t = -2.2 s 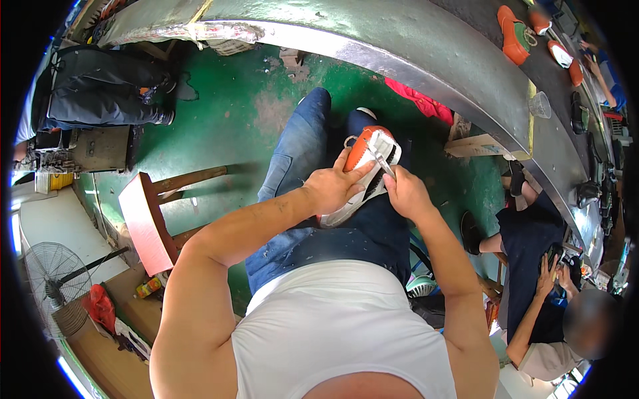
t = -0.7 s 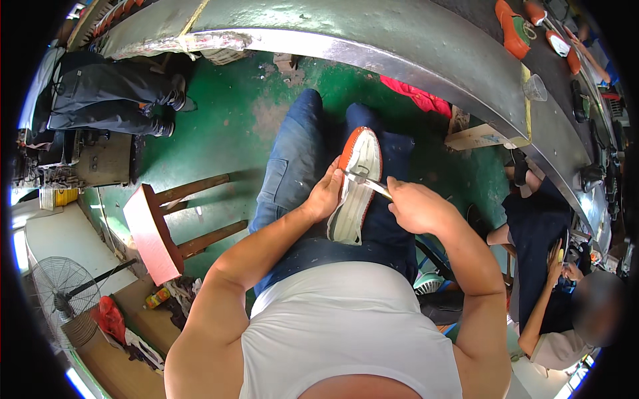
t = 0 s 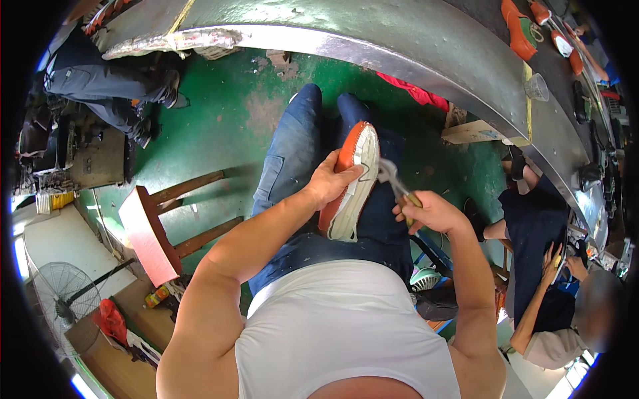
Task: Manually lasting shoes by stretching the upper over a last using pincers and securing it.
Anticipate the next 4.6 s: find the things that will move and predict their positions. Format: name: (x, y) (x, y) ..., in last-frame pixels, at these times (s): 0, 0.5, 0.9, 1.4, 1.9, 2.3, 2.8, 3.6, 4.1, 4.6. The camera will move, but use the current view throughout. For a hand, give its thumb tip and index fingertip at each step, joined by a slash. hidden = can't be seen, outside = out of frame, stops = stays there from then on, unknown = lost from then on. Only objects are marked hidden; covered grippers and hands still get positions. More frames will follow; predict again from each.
metal lasting pincers: (397, 187) (394, 202) (363, 210) (368, 221) (371, 241) (382, 206) (376, 208) stops
orange shoe on green last: (351, 182) (351, 183) (349, 182) (352, 184) (357, 182) (356, 179) (333, 165) (337, 160) (321, 126) (366, 44)
left hand: (363, 167)/(353, 153) (367, 173)/(354, 163) (364, 172)/(351, 161) (362, 179)/(349, 157) (351, 210)/(330, 164) (347, 218)/(328, 166) (293, 163)/(333, 158) (309, 155)/(333, 150) (284, 124)/(312, 108) (348, 16)/(364, 4)
right hand: (400, 205)/(395, 209) (402, 222)/(402, 214) (378, 229)/(380, 213) (383, 235)/(385, 223) (389, 254)/(392, 250) (377, 232)/(384, 232) (377, 227)/(385, 208) (354, 214)/(359, 204) (352, 168)/(354, 161) (400, 69)/(399, 40)

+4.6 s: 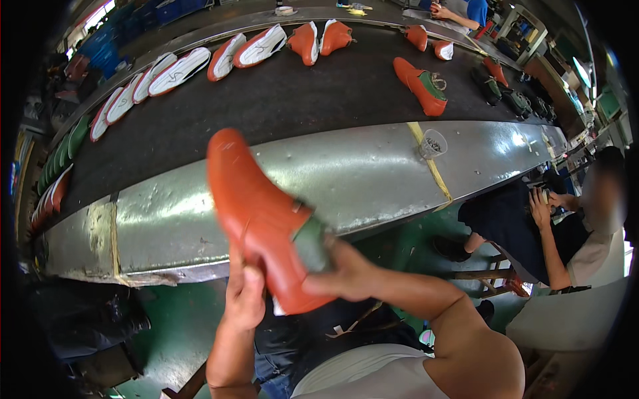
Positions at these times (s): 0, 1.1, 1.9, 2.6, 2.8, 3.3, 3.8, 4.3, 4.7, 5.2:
metal lasting pincers: (354, 325) (354, 325) (354, 325) (354, 325) (354, 325) (374, 336) (349, 343) (353, 317) (350, 321) (346, 325)
orange shoe on green last: (270, 224) (416, 79) stops
orange shoe on green last: (180, 72) (180, 72) (186, 69) (181, 222) (191, 226) (222, 286) (315, 355) (324, 346) stops
orange shoe on green last: (154, 76) (154, 76) (165, 68) (130, 211) (139, 202) (142, 222) stops
left hand: (245, 270)/(246, 222) (158, 95)/(141, 103) (170, 79)/(159, 86) (149, 273)/(130, 255) (165, 260)/(146, 215) (202, 229)/(190, 205) (300, 343)/(282, 314) (319, 340)/(299, 301) (313, 319)/(307, 293) (317, 328)/(311, 302)
right hand: (308, 284)/(293, 232) (335, 122)/(334, 99) (334, 131)/(332, 106) (322, 127)/(323, 111) (333, 263)/(336, 253) (388, 345)/(383, 336) (365, 357)/(356, 348) (359, 335)/(348, 331) (365, 340)/(357, 335) (366, 336)/(361, 325)

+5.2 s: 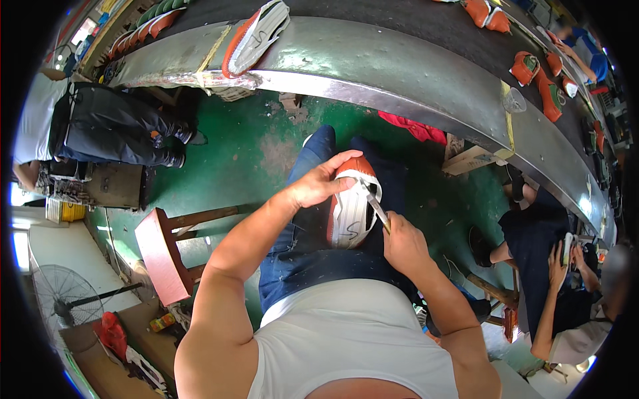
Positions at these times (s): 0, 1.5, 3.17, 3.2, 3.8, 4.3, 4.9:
metal lasting pincers: (375, 204) (387, 191) (374, 189) (374, 188) (377, 186) (418, 208) (377, 212)
orange shoe on green last: (353, 202) (361, 191) (361, 197) (361, 195) (360, 196) (340, 174) (358, 206)
left hand: (354, 178)/(363, 156) (356, 182)/(349, 164) (344, 196)/(342, 179) (346, 198)/(345, 179) (349, 213)/(352, 184) (332, 191)/(336, 132) (342, 187)/(356, 191)
right hand: (385, 229)/(388, 215) (373, 211)/(381, 200) (386, 211)/(390, 198) (386, 210)/(391, 199) (382, 198)/(389, 198) (406, 223)/(405, 219) (388, 234)/(389, 215)

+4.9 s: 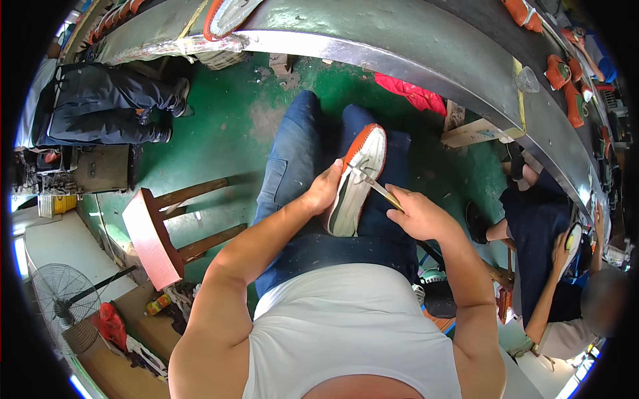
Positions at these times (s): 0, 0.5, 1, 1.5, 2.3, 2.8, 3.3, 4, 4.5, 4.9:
metal lasting pincers: (376, 187) (370, 180) (392, 183) (370, 175) (368, 223) (367, 207) (410, 190) (382, 221) stops
orange shoe on green last: (355, 180) (350, 175) (353, 176) (356, 180) (355, 181) (360, 179) (354, 157) (436, 89) (440, 94) (394, 62)
left hand: (338, 159)/(354, 163) (348, 161)/(343, 143) (354, 170)/(364, 147) (359, 173)/(346, 145) (355, 179)/(346, 153) (355, 206)/(337, 168) (337, 183)/(339, 149) (372, 50)/(393, 31) (429, 41)/(434, 73) (352, 58)/(370, 61)
right hand: (390, 212)/(391, 191) (372, 201)/(371, 195) (396, 190)/(385, 200) (380, 188)/(382, 190) (386, 237)/(386, 224) (377, 214)/(380, 207) (402, 202)/(402, 207) (385, 157)/(435, 84) (372, 139)/(443, 80) (364, 142)/(415, 91)

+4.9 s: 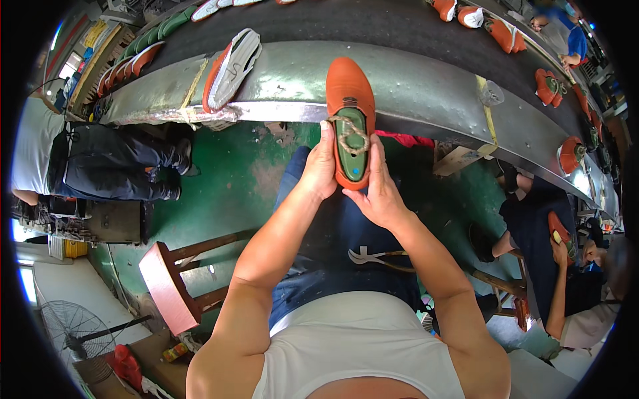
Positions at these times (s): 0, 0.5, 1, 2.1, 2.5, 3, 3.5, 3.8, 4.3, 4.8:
metal lasting pincers: (375, 258) (375, 258) (375, 258) (385, 255) (397, 232) (348, 216) (361, 207) (360, 209) (363, 218) (364, 215)
orange shoe on green last: (350, 122) (350, 118) (399, 18) (411, 32) stops
orange shoe on green last: (232, 70) (232, 70) (232, 69) (338, 231) (337, 216) (320, 223) (331, 220) (333, 222) (335, 223) (338, 222)
left hand: (323, 121)/(342, 117) (330, 132)/(357, 129) (225, 94)/(206, 87) (330, 238)/(319, 213) (353, 178)/(351, 163) (318, 195)/(315, 171) (331, 192)/(331, 166) (332, 189)/(333, 167) (337, 194)/(341, 173) (342, 184)/(344, 170)
right hand: (346, 190)/(378, 138) (350, 189)/(380, 139) (395, 30)/(408, 27) (392, 272)/(394, 258) (395, 253)/(391, 248) (347, 240)/(342, 235) (364, 225)/(359, 221) (364, 232)/(357, 225) (370, 239)/(370, 227) (365, 232)/(370, 219)

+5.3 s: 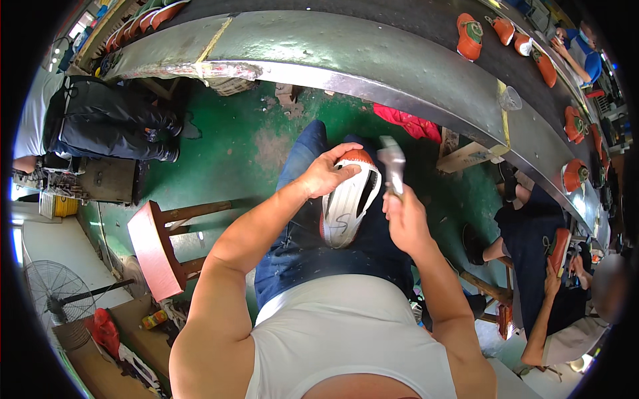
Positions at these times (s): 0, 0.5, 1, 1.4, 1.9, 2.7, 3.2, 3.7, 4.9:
metal lasting pincers: (394, 172) (362, 170) (352, 167) (373, 227) (416, 227) (384, 213) (373, 215) (359, 216) (379, 181)
orange shoe on green last: (348, 199) (335, 215) (324, 205) (320, 226) (333, 225) (359, 200) (368, 199) (356, 195) (357, 197)
left hand: (357, 169)/(358, 148) (327, 241)/(342, 203) (319, 214)/(314, 179) (303, 253)/(329, 205) (320, 247)/(340, 197) (343, 201)/(352, 189) (354, 226)/(343, 189) (328, 183)/(337, 187) (346, 206)/(340, 186)
right hand: (385, 201)/(384, 197) (360, 200)/(357, 183) (351, 194)/(355, 184) (401, 250)/(384, 243) (433, 249)/(424, 250) (374, 212)/(374, 202) (396, 228)/(392, 207) (369, 238)/(371, 223) (383, 194)/(393, 194)

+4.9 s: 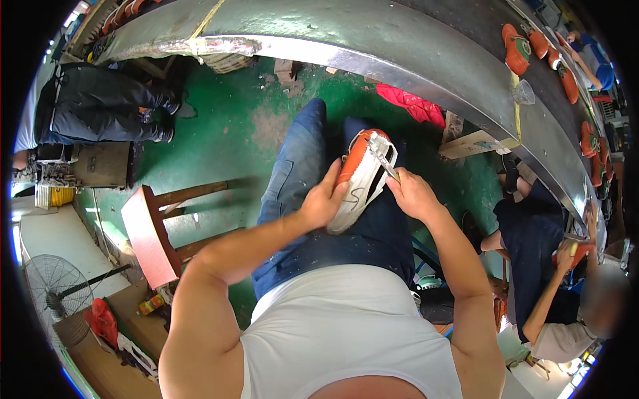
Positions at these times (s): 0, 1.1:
metal lasting pincers: (385, 165) (402, 199)
orange shoe on green last: (360, 180) (347, 184)
left hand: (348, 189)/(342, 167) (363, 124)/(362, 135)
right hand: (388, 178)/(398, 179) (399, 223)/(399, 209)

